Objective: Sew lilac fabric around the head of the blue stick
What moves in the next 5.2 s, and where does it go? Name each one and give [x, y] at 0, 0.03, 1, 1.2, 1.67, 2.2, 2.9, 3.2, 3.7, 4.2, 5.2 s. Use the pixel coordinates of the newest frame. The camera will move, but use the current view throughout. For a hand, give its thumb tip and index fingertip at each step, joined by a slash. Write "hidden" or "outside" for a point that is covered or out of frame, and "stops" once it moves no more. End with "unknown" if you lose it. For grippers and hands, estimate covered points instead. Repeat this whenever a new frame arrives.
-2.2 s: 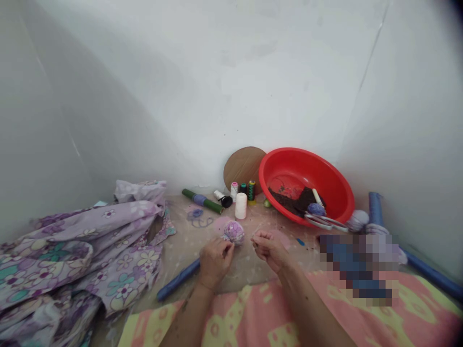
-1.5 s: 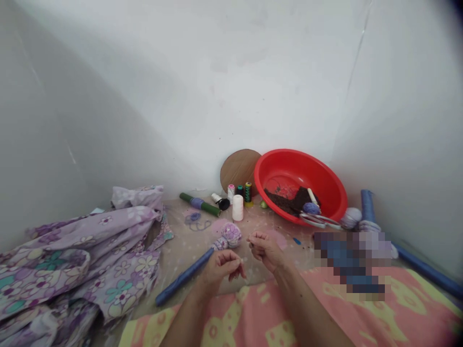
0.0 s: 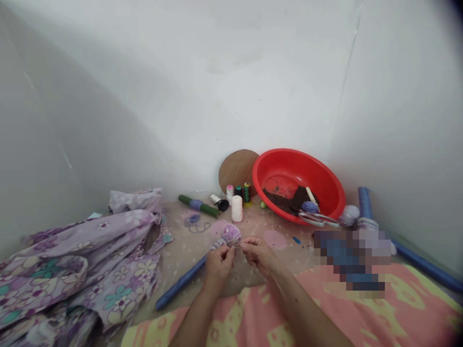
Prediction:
left hand: [235, 249]/[234, 263] [235, 250]/[234, 262] [232, 254]/[238, 260] [231, 259]/[236, 260] [232, 255]/[235, 258] [232, 253]/[232, 258] [230, 251]/[232, 255] [229, 250]/[230, 256] [229, 246]/[230, 250] [231, 247]/[232, 247] [226, 247]/[229, 247]
right hand: [242, 245]/[244, 249] [243, 245]/[244, 249] [247, 237]/[247, 240] [248, 236]/[249, 239] [251, 234]/[253, 239] [251, 235]/[251, 231] [236, 249]/[233, 253] [235, 250]/[232, 254] [234, 249]/[230, 253] [227, 251]/[224, 258] [232, 249]/[227, 250]

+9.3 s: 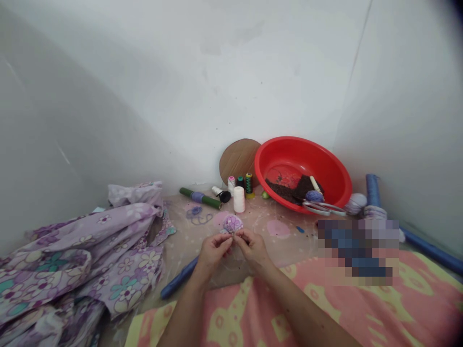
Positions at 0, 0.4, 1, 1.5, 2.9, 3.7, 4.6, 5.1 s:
left hand: [233, 240]/[235, 241] [232, 239]/[233, 242] [228, 235]/[229, 240] [226, 235]/[227, 241] [226, 235]/[227, 241] [229, 236]/[228, 243] [226, 236]/[227, 241] [225, 235]/[226, 241]
right hand: [236, 237]/[233, 241] [236, 238]/[233, 240] [234, 240]/[227, 233] stops

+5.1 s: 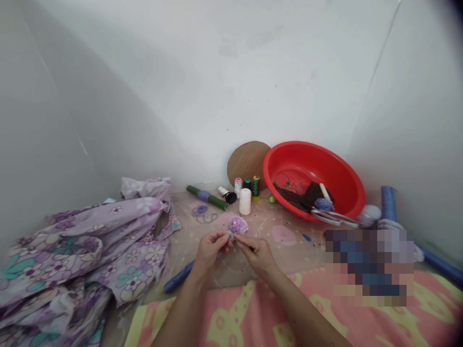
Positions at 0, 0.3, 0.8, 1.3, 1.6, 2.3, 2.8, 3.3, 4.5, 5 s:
right hand: [239, 244]/[232, 236] [239, 244]/[232, 236] [239, 243]/[231, 235] [239, 243]/[231, 235] [240, 244]/[232, 236] [239, 245]/[231, 235] [240, 245]/[232, 235] [239, 243]/[232, 235] [242, 239]/[243, 243] [238, 245]/[236, 249]

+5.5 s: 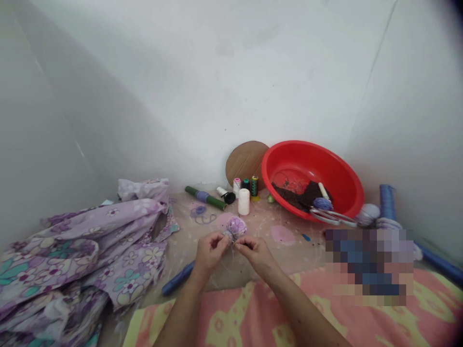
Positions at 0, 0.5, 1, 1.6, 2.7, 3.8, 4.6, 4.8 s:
left hand: [230, 238]/[228, 249] [232, 240]/[232, 248] [231, 238]/[231, 246] [229, 236]/[230, 242] [228, 233]/[230, 239] [226, 233]/[228, 237] stops
right hand: [236, 246]/[235, 251] [236, 244]/[234, 249] [235, 245]/[235, 251] [236, 243]/[230, 240] [238, 243]/[231, 236] [234, 248]/[227, 237] stops

